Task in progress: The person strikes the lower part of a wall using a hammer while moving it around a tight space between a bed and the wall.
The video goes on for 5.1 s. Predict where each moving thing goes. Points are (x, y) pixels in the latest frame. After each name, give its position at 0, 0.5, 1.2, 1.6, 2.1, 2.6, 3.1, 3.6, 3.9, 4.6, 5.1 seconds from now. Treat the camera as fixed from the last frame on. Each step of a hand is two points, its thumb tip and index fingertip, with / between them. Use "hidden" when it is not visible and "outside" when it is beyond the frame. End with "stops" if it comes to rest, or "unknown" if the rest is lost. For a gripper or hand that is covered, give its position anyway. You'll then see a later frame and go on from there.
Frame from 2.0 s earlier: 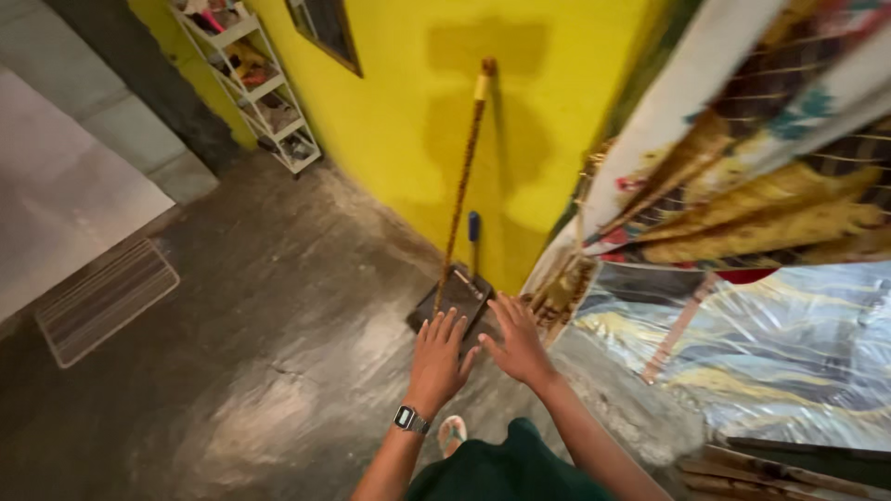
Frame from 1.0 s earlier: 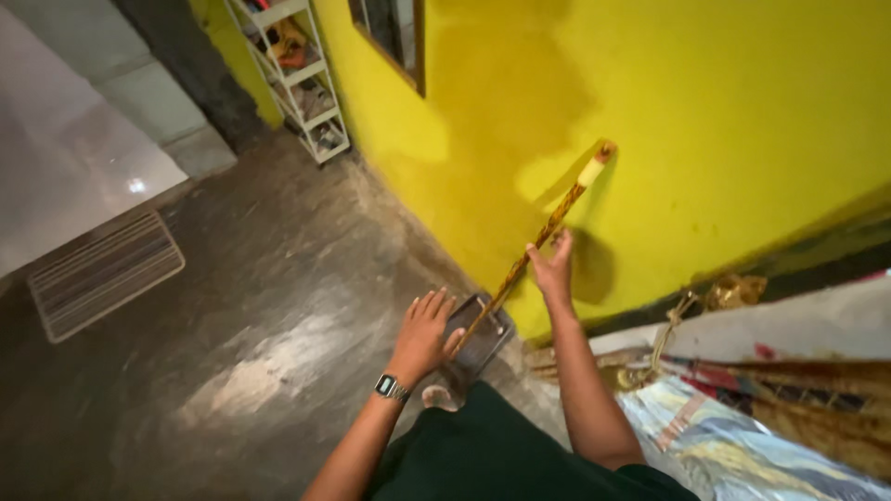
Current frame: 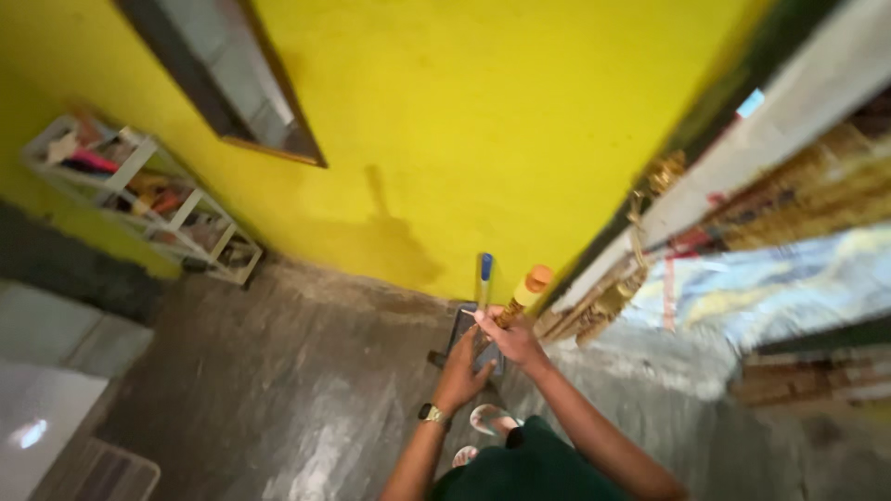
long-handled broom with yellow patterned handle and black head: (498, 323) (615, 390) outside outside outside outside outside outside outside outside outside
left hand: (494, 364)/(478, 325) (574, 403)/(576, 389) outside outside outside outside outside outside (857, 105)/(847, 101) (713, 33)/(710, 27) (620, 5)/(612, 11)
right hand: (479, 315)/(488, 333) (588, 374)/(586, 392) outside outside outside outside outside outside (883, 56)/(889, 66) (735, 6)/(738, 1) outside

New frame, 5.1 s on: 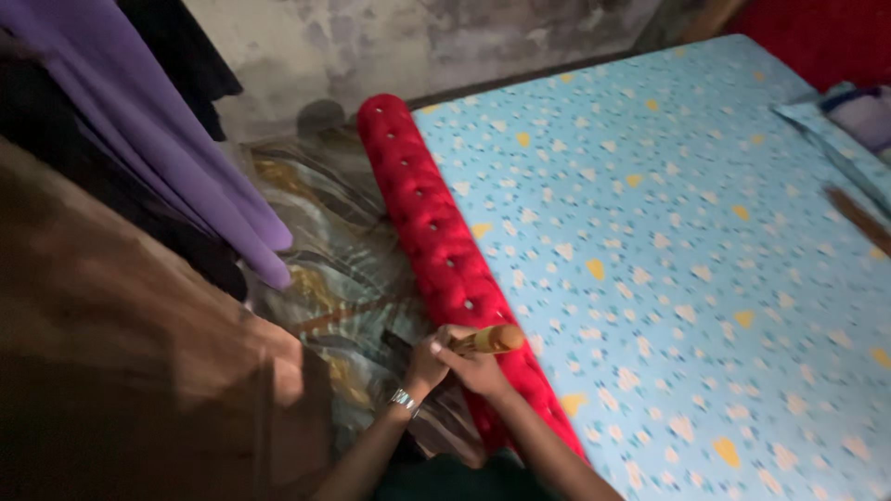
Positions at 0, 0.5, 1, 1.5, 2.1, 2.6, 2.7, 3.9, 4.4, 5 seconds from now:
long-handled broom with yellow patterned handle and black head: (461, 344) (382, 175) outside outside outside outside outside outside outside outside
left hand: (455, 339)/(454, 333) (391, 192)/(390, 189) (334, 53)/(337, 56) (333, 9)/(334, 21) outside outside outside outside outside outside
right hand: (432, 349)/(439, 353) (351, 149)/(359, 156) outside outside outside outside outside outside outside outside

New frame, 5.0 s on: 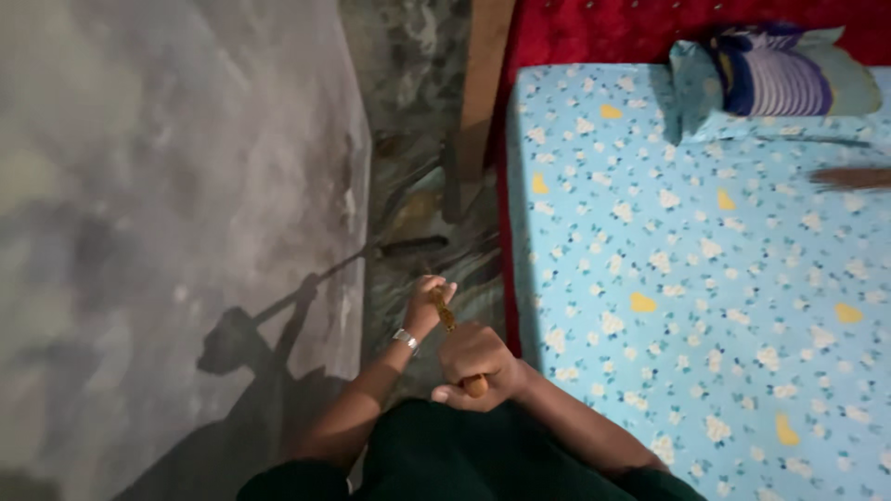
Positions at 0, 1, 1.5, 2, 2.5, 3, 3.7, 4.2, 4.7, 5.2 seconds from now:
long-handled broom with yellow patterned handle and black head: (443, 309) (390, 96) (390, 100) (399, 77) (401, 110) (396, 93) (390, 95) (391, 113) (385, 89) (389, 117)
left hand: (455, 287)/(444, 285) (414, 122)/(408, 126) (412, 128)/(404, 135) (417, 98)/(412, 101) (428, 142)/(411, 152) (418, 116)/(410, 113) (418, 118)/(406, 128) (410, 139)/(402, 142) (413, 111)/(400, 118) (411, 146)/(400, 151)
right hand: (433, 393)/(475, 387) (356, 78)/(388, 78) (371, 59)/(384, 74) (372, 69)/(393, 76) (369, 65)/(388, 78) (366, 87)/(385, 92) (349, 68)/(370, 89) (368, 84)/(381, 95) (349, 71)/(373, 83) (362, 81)/(382, 88)

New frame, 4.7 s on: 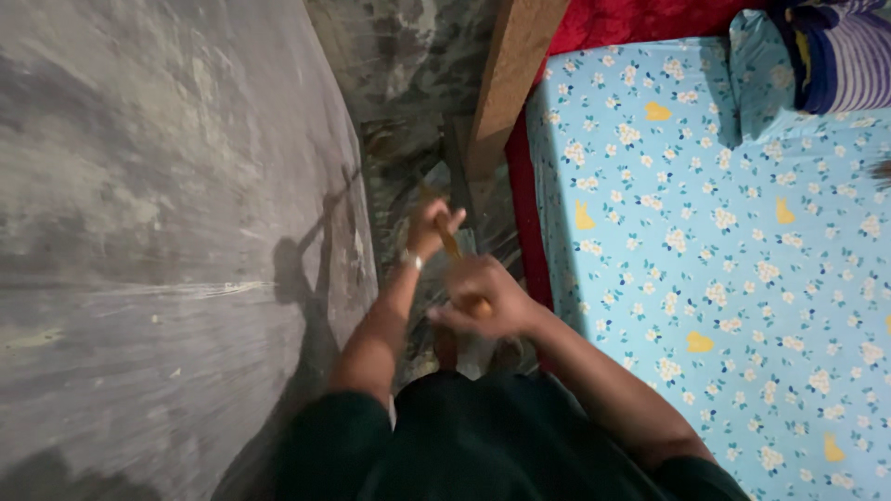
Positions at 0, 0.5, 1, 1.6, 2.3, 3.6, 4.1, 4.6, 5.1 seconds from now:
long-handled broom with yellow patterned handle and black head: (447, 237) (448, 258) (444, 239) (455, 268) (426, 225) (462, 276) (454, 212) (488, 282) (455, 216)
left hand: (463, 215)/(445, 220) (457, 243)/(443, 249) (459, 215)/(444, 218) (464, 247)/(447, 261) (436, 204)/(426, 209) (469, 258)/(454, 271) (458, 201)/(448, 190) (499, 266)/(477, 273) (468, 207)/(450, 189)
right hand: (438, 312)/(470, 316) (448, 304)/(478, 308) (436, 315)/(467, 324) (457, 312)/(479, 325) (414, 277)/(431, 285) (462, 298)/(481, 314) (441, 270)/(467, 276) (494, 322)/(510, 336) (445, 273)/(469, 274)

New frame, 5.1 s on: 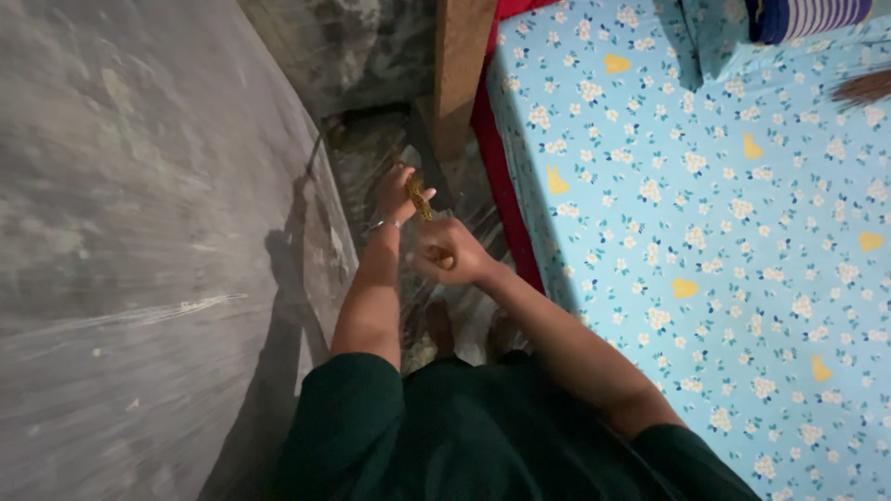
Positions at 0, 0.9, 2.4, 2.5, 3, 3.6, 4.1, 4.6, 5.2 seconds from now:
long-handled broom with yellow patterned handle and black head: (419, 199) (417, 199) (461, 277) (456, 280) (394, 203) (436, 263) (404, 241) (486, 326) (525, 350)
left hand: (434, 187)/(413, 172) (424, 184)/(414, 172) (470, 258)/(451, 271) (463, 255)/(447, 266) (402, 182)/(390, 180) (443, 237)/(430, 250) (412, 219)/(403, 222) (480, 297)/(467, 306) (510, 335)/(496, 324)
right hand: (412, 258)/(437, 256) (412, 269)/(431, 266) (470, 323)/(484, 330) (471, 362)/(494, 349) (385, 257)/(415, 253) (448, 325)/(489, 327) (394, 294)/(417, 293) (516, 379)/(542, 380) (548, 396)/(575, 400)

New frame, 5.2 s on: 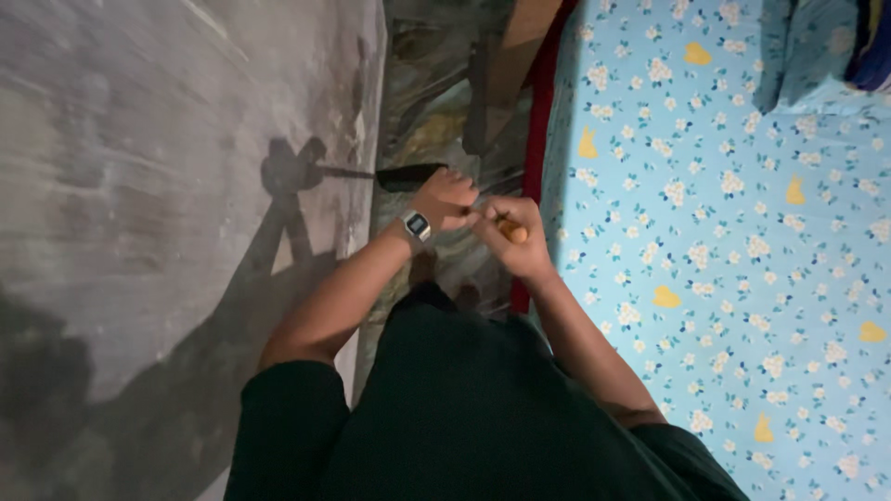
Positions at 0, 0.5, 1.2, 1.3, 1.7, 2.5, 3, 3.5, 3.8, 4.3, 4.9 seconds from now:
long-handled broom with yellow patterned handle and black head: (477, 213) (453, 177) (460, 125) (471, 145) (433, 139) (458, 238) (459, 197) (469, 278) (444, 221) (461, 310) (506, 268)
left hand: (474, 220)/(465, 204) (464, 170)/(447, 173) (476, 146)/(465, 141) (486, 164)/(467, 160) (454, 151)/(435, 145) (469, 229)/(453, 233) (459, 186)/(454, 171) (485, 256)/(466, 258) (459, 197)/(449, 189) (479, 298)/(464, 296) (510, 250)/(512, 236)
right hand: (475, 223)/(498, 235) (449, 190)/(470, 211) (456, 118)/(448, 123) (472, 116)/(469, 138) (401, 153)/(416, 178) (476, 255)/(485, 275) (449, 241)/(476, 248) (460, 322)/(489, 346) (414, 283)/(436, 299) (441, 344)/(443, 363) (487, 335)/(503, 350)

